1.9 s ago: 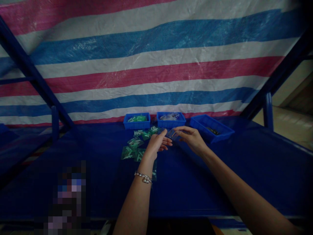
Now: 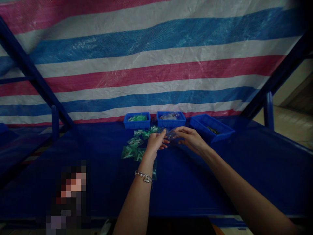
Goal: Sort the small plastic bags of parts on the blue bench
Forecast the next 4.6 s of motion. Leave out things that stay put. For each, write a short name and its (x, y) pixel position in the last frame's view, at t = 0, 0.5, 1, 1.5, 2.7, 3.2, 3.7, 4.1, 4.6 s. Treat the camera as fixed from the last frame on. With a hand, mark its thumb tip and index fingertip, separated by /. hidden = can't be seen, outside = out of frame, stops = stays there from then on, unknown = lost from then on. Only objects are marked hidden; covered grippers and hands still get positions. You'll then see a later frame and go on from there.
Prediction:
small clear bag of metal parts: (172, 135) (171, 136) (171, 137) (169, 133) (163, 131) stops
small green bag of parts: (139, 154) (139, 154) (139, 154) (139, 154) (139, 154) (139, 154) (149, 153) (166, 134) (174, 136)
left hand: (167, 129)/(169, 138) (168, 133)/(169, 135) (169, 135)/(169, 136) (166, 131)/(167, 133) (129, 126)/(128, 126) (137, 125)/(135, 126) (149, 126)/(149, 126) (158, 130)/(156, 131) (175, 139)/(171, 143)
right hand: (176, 133)/(175, 132) (175, 136)/(174, 134) (176, 132)/(174, 129) (174, 135)/(173, 132) (171, 125)/(169, 120) (150, 151)/(152, 154) (154, 148)/(153, 150) (171, 134)/(172, 134) (175, 131)/(178, 133)

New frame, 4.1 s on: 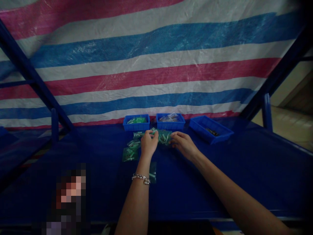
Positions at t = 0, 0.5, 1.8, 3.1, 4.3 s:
small green bag of parts: (164, 137) (172, 140) (170, 138) (172, 133) (169, 139)
left hand: (158, 132)/(155, 133) (174, 142)/(170, 146) (167, 138)/(166, 142) (166, 134)/(167, 144) (168, 137)/(168, 140)

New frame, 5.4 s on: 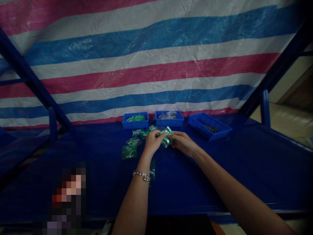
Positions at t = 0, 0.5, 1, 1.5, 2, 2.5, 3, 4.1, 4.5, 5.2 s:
small green bag of parts: (167, 136) (169, 132) (167, 136) (165, 133) (165, 134) (166, 135) (165, 134) (167, 132) (166, 132) (161, 127)
left hand: (166, 133)/(164, 138) (160, 127)/(163, 143) (164, 132)/(165, 136) (163, 132)/(162, 134) (164, 133)/(163, 137) (165, 134)/(164, 138) (165, 134)/(164, 137) (167, 134)/(165, 137) (165, 135)/(165, 133) (161, 130)/(159, 130)
right hand: (167, 136)/(166, 136) (173, 132)/(173, 130) (169, 137)/(167, 133) (173, 128)/(171, 129) (167, 135)/(166, 137) (168, 135)/(168, 136) (168, 134)/(167, 136) (169, 134)/(168, 134) (169, 133)/(168, 134) (172, 128)/(169, 133)

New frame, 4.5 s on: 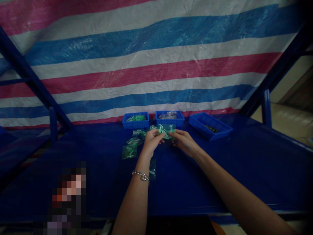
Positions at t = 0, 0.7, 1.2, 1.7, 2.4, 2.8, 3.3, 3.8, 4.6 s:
small green bag of parts: (166, 132) (161, 127) (168, 135) (169, 135) (166, 137) (168, 138) (167, 136) stops
left hand: (166, 135)/(165, 133) (161, 130)/(159, 130) (165, 136)/(167, 134) (158, 129)/(161, 128) (166, 134)/(164, 138) (168, 135)/(166, 140) (167, 135)/(167, 137) (167, 133)/(166, 136) (169, 137)/(169, 138)
right hand: (169, 133)/(168, 134) (172, 128)/(170, 133) (173, 128)/(170, 136) (172, 133)/(172, 134) (169, 134)/(168, 136) (169, 133)/(169, 135) (169, 132)/(169, 135) (169, 136)/(168, 136) (169, 133)/(167, 134)

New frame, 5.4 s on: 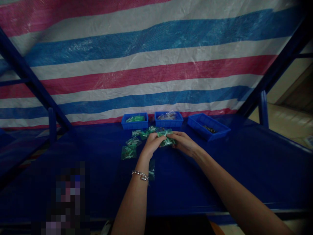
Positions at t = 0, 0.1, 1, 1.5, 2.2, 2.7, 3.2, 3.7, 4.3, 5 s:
small green bag of parts: (166, 138) (165, 138) (165, 137) (169, 130) (166, 137) stops
left hand: (167, 137)/(166, 140) (166, 137)/(165, 140) (166, 135)/(166, 141) (158, 130)/(164, 146) (163, 133)/(163, 136) (166, 133)/(165, 138) (170, 136)/(167, 141) (168, 137)/(166, 140) (167, 135)/(164, 141) (166, 135)/(163, 140)
right hand: (167, 135)/(166, 137) (167, 135)/(165, 136) (167, 137)/(166, 137) (171, 132)/(172, 129) (170, 140)/(168, 132) stops

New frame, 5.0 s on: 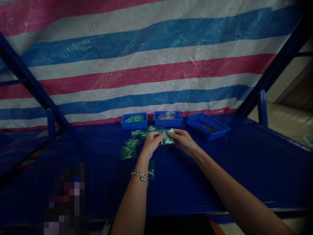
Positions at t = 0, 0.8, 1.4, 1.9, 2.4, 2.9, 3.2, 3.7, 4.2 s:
small green bag of parts: (167, 137) (167, 137) (167, 137) (166, 138) (164, 136) (166, 136) (168, 135) (171, 129) (163, 133)
left hand: (165, 135)/(162, 140) (165, 135)/(163, 139) (165, 134)/(162, 140) (164, 134)/(160, 140) (162, 133)/(159, 140) (164, 133)/(161, 139) (162, 129)/(161, 138) (158, 129)/(161, 139) (158, 127)/(163, 138)
right hand: (167, 133)/(166, 134) (167, 133)/(165, 134) (167, 132)/(165, 134) (166, 133)/(163, 134) (165, 134)/(164, 138) (166, 135)/(165, 138) (168, 133)/(167, 136) (171, 129)/(172, 131) (166, 137)/(165, 135)

